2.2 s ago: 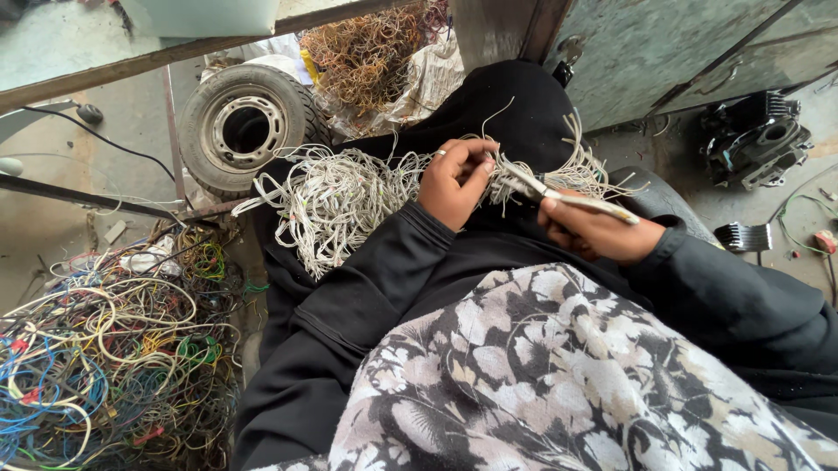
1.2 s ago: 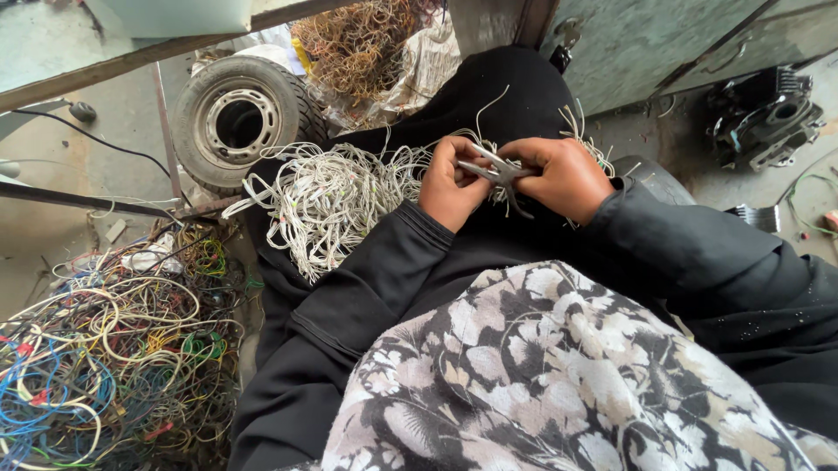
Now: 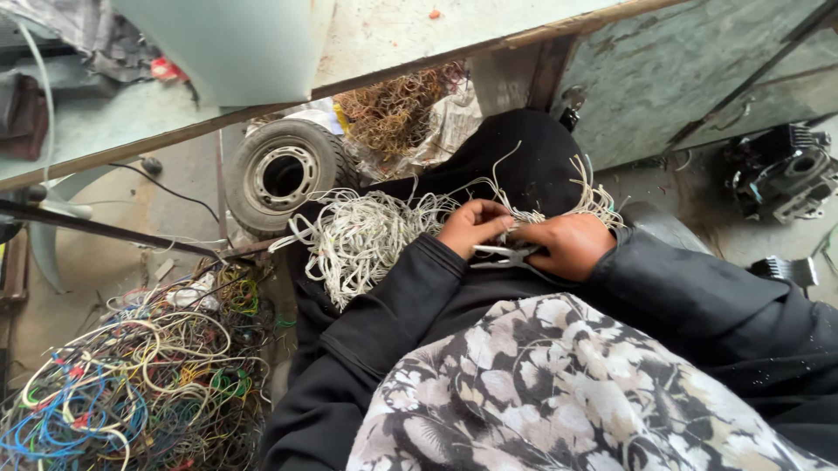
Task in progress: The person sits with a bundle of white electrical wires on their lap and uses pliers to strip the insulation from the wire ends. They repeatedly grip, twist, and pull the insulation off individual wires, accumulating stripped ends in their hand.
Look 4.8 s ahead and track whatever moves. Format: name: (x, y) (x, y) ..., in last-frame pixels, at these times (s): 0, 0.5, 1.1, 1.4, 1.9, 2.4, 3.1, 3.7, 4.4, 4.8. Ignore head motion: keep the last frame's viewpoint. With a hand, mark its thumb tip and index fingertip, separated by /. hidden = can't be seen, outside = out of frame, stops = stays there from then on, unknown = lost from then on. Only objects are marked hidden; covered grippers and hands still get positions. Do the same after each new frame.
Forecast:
metal long-nose pliers: (516, 256) (519, 247) (534, 227) (539, 232) (537, 240) (536, 229) (525, 228) stops
left hand: (505, 221)/(503, 213) (503, 236)/(507, 220) (502, 221)/(500, 201) (501, 218)/(501, 201) (496, 214)/(498, 203) (515, 222)/(514, 199) (507, 226)/(505, 212) (511, 225)/(507, 217) stops
right hand: (532, 259)/(511, 234) (530, 247)/(519, 203) (547, 246)/(545, 234) (557, 249)/(557, 231) (557, 254)/(559, 242) (552, 239)/(556, 225) (543, 253)/(543, 258) (553, 219)/(530, 248) (563, 262)/(519, 243) (560, 263)/(520, 241)

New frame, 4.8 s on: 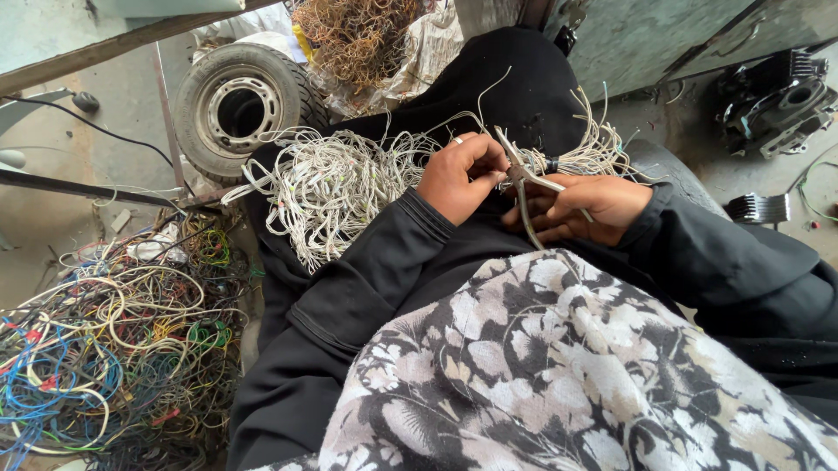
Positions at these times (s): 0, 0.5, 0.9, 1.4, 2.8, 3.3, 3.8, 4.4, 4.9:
metal long-nose pliers: (519, 171) (524, 169) (527, 165) (528, 167) (605, 128) (700, 80) (750, 78) (641, 90) (623, 97)
taped bundle of short white wires: (560, 162) (560, 162) (560, 162) (560, 162) (560, 162) (596, 181) (489, 120) (481, 130) (522, 155)
left hand: (499, 174)/(499, 166) (495, 172)/(504, 169) (511, 169)/(507, 157) (513, 168)/(510, 159) (256, 37)/(200, 1) (558, 193)/(574, 144) (480, 145)/(493, 127) (468, 154)/(496, 145) (495, 183)/(494, 142)
right hand: (555, 212)/(512, 188) (539, 178)/(523, 204) (531, 192)/(532, 195) (536, 176)/(528, 212) (598, 150)/(554, 144) (682, 102)/(631, 86) (734, 93)/(691, 82) (622, 110)/(590, 108) (608, 116)/(577, 119)

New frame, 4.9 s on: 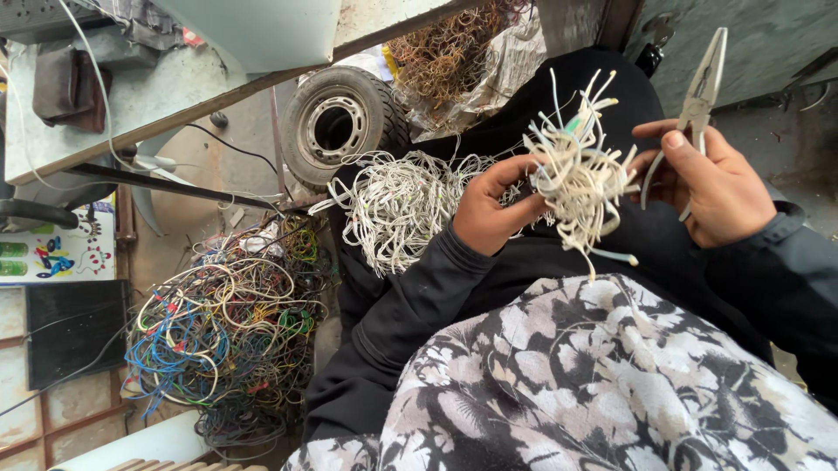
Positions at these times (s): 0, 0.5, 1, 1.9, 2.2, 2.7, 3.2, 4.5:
metal long-nose pliers: (695, 113) (688, 116) (699, 114) (709, 101) (696, 115) (678, 126) (670, 132) (624, 263)
taped bundle of short white wires: (574, 177) (460, 122) (468, 151) (447, 66) (447, 66) (447, 66) (447, 66) hidden
loose tangle of white wires: (399, 205) (399, 205) (399, 205) (399, 205) (399, 205) (437, 214) (424, 202) (474, 249)
left hand: (547, 201)/(548, 161) (464, 141)/(477, 126) (461, 144)/(470, 142) (468, 96)/(467, 81) (529, 183)/(527, 138) (472, 194)/(479, 188) (490, 272)/(471, 253) outside
right hand: (676, 134)/(642, 135) (673, 136)/(640, 137) (681, 137)/(647, 140) (691, 130)/(654, 138) (683, 138)/(651, 141) (665, 149)/(635, 151) (656, 156)/(631, 156) (622, 186)/(637, 108)

